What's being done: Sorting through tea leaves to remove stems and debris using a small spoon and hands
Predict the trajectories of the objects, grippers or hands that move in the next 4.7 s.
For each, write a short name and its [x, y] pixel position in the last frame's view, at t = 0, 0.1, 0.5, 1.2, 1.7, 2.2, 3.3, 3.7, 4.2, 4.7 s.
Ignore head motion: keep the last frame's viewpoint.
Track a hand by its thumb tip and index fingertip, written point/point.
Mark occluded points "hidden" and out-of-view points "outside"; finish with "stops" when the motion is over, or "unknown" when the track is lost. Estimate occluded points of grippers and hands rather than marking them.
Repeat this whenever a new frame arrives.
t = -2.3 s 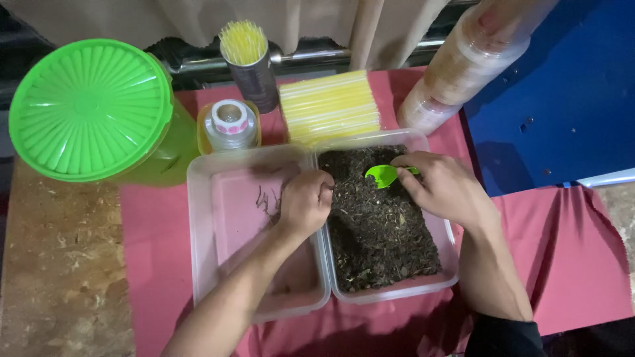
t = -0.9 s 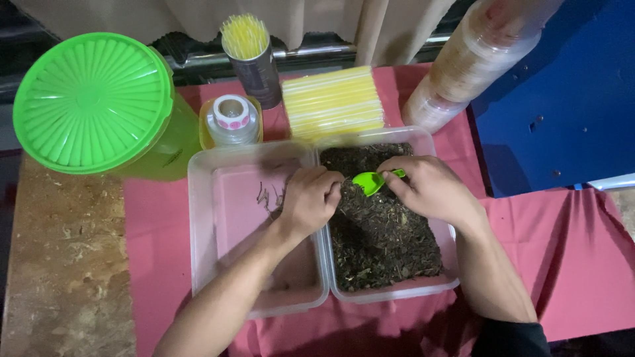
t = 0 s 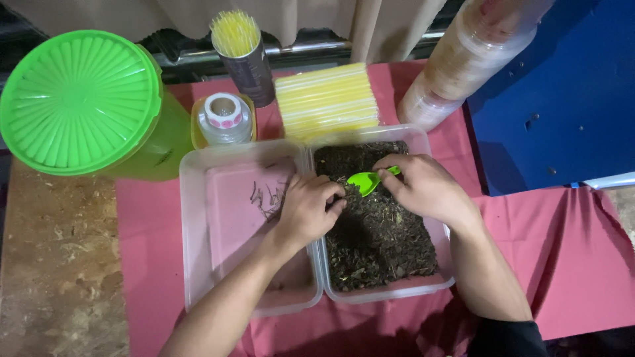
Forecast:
small green plastic spoon: [367, 181] [367, 181] [364, 174] [364, 173] [355, 182] [343, 186] [361, 171] [375, 176] [377, 185] [372, 199]
thin brown tea stem: hidden hidden hidden [340, 187] [331, 188] [275, 203] hidden hidden hidden hidden
left hand: [342, 202]/[342, 196] [342, 198]/[343, 195] [337, 188]/[339, 192] [334, 186]/[335, 187] [332, 193]/[330, 184] [275, 206]/[277, 203] [282, 213]/[281, 195] [336, 195]/[341, 191] [347, 215]/[343, 209] [349, 218]/[345, 213]
right hand: [383, 173]/[374, 172] [383, 171]/[373, 172] [383, 172]/[374, 170] [377, 174]/[375, 172] [378, 181]/[365, 178] [364, 184]/[355, 178] [379, 176]/[372, 163] [390, 174]/[384, 171] [386, 177]/[382, 171] [375, 189]/[377, 183]

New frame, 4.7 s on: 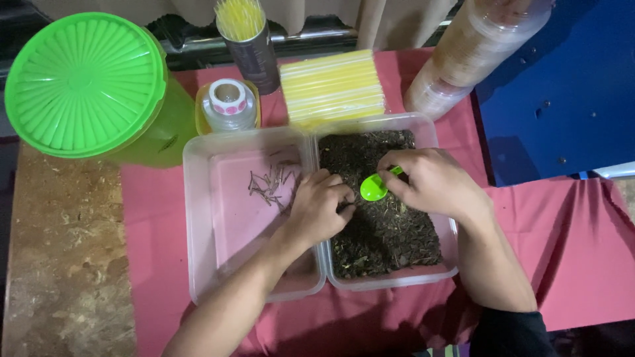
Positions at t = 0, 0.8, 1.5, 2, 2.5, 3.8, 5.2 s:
small green plastic spoon: [376, 186] [374, 191] [378, 173] [388, 171] [389, 168] [385, 170] [382, 174]
left hand: [352, 207]/[348, 201] [353, 202]/[351, 201] [351, 194]/[357, 187] [347, 190]/[351, 185] [347, 191]/[351, 187] [344, 182]/[351, 174] [346, 186]/[349, 188]
right hand: [379, 176]/[381, 171] [381, 176]/[381, 175] [386, 158]/[387, 169] [396, 160]/[398, 156] [401, 157]/[403, 153] [390, 159]/[389, 158] [398, 153]/[395, 158]

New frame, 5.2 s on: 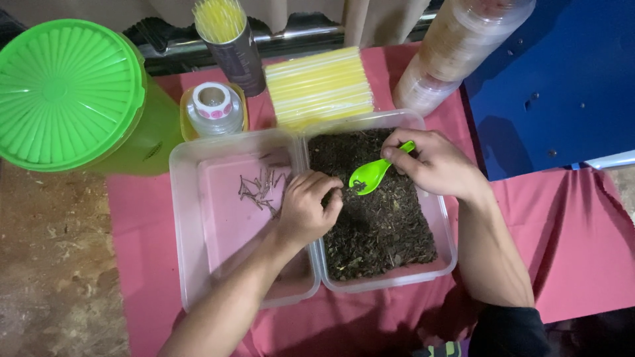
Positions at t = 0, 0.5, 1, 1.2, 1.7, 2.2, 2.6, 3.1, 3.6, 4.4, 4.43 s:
small green plastic spoon: [373, 174] [368, 174] [371, 168] [373, 169] [367, 171] [362, 173] [369, 166] [337, 188] [344, 194] [342, 211] [342, 212]
thin brown tea stem: [355, 186] [348, 187] [339, 183] [339, 182] [296, 196] [271, 188] hidden hidden hidden hidden hidden
left hand: [337, 187]/[341, 189] [345, 188]/[342, 189] [339, 185]/[338, 188] [338, 184]/[337, 188] [292, 202]/[294, 196] [267, 196]/[267, 193] [326, 183]/[328, 177] [320, 173]/[319, 169] stops
right hand: [388, 152]/[385, 157] [381, 156]/[377, 158] [386, 156]/[379, 153] [385, 157]/[382, 152] [382, 161]/[377, 155] [380, 163]/[372, 157] [381, 163]/[376, 159] [352, 185]/[349, 189] [352, 182]/[352, 184] [349, 188]/[347, 193] [349, 188]/[347, 193]

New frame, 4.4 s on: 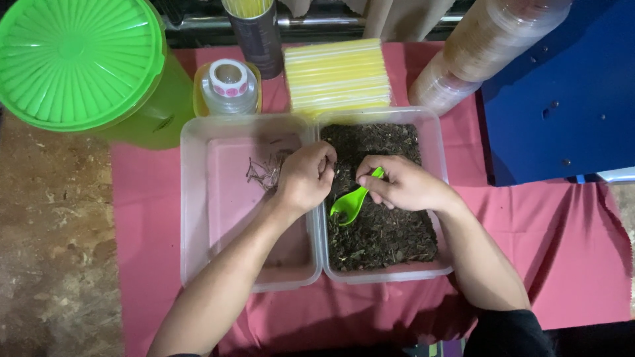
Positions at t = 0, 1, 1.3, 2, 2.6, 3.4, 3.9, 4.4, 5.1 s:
small green plastic spoon: [351, 203] [379, 164] [371, 167] [375, 163] [376, 157] [375, 158] [375, 157] [352, 161] [371, 176]
thin brown tea stem: [338, 216] [363, 172] [353, 174] [342, 168] [335, 163] [331, 151] [283, 172] hidden hidden
left hand: [331, 163]/[333, 160] [342, 161]/[335, 170] [352, 175]/[337, 174] [343, 171]/[339, 171] [335, 160]/[334, 159] [330, 153]/[328, 153] [281, 183]/[281, 180] [330, 181]/[324, 174] [344, 178]/[345, 176]
right hand: [361, 179]/[358, 185] [399, 148]/[394, 141] [389, 150]/[382, 145] [391, 157]/[386, 153] [393, 159]/[388, 152] [390, 158]/[383, 152] [396, 154]/[386, 147] [375, 168]/[360, 161] [385, 170]/[380, 174]

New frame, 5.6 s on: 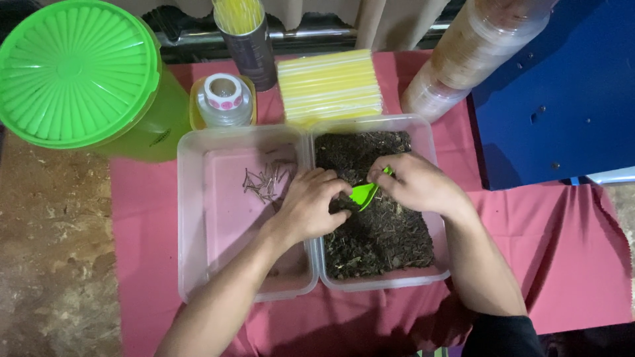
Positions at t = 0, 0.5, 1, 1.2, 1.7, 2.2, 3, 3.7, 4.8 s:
small green plastic spoon: [365, 193] [379, 171] [375, 161] [367, 167] [372, 173] [375, 166] [369, 159] [351, 165] [385, 163]
thin brown tea stem: hidden [350, 181] [350, 183] [350, 186] [350, 184] [351, 178] [340, 174] [282, 187] hidden
left hand: [349, 214]/[346, 196] [342, 197]/[345, 177] [343, 189]/[346, 185] [350, 191]/[347, 187] [346, 188]/[347, 189] [347, 176]/[348, 182] [342, 179]/[341, 175] [281, 191]/[279, 190] [328, 186]/[335, 179]
right hand: [373, 173]/[377, 184] [399, 154]/[388, 158] [393, 157]/[391, 166] [383, 159]/[380, 167] [387, 164]/[380, 165] [393, 159]/[384, 156] [393, 156]/[383, 153] [375, 162]/[364, 158] [400, 158]/[396, 155]

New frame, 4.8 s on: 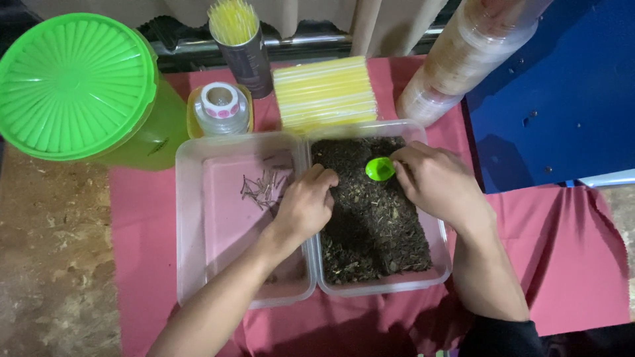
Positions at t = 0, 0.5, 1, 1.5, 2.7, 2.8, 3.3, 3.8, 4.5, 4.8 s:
small green plastic spoon: [381, 169] [389, 159] [380, 179] [406, 180] [379, 153] [363, 152] [398, 178] [393, 158] [366, 180] [375, 160]
right hand: [395, 164]/[391, 161] [410, 163]/[404, 157] [390, 174]/[387, 175] [416, 179]/[421, 179] [394, 160]/[387, 153] [385, 160]/[372, 154] [413, 172]/[425, 178] [409, 166]/[409, 164] [382, 181]/[372, 179] [393, 163]/[380, 148]

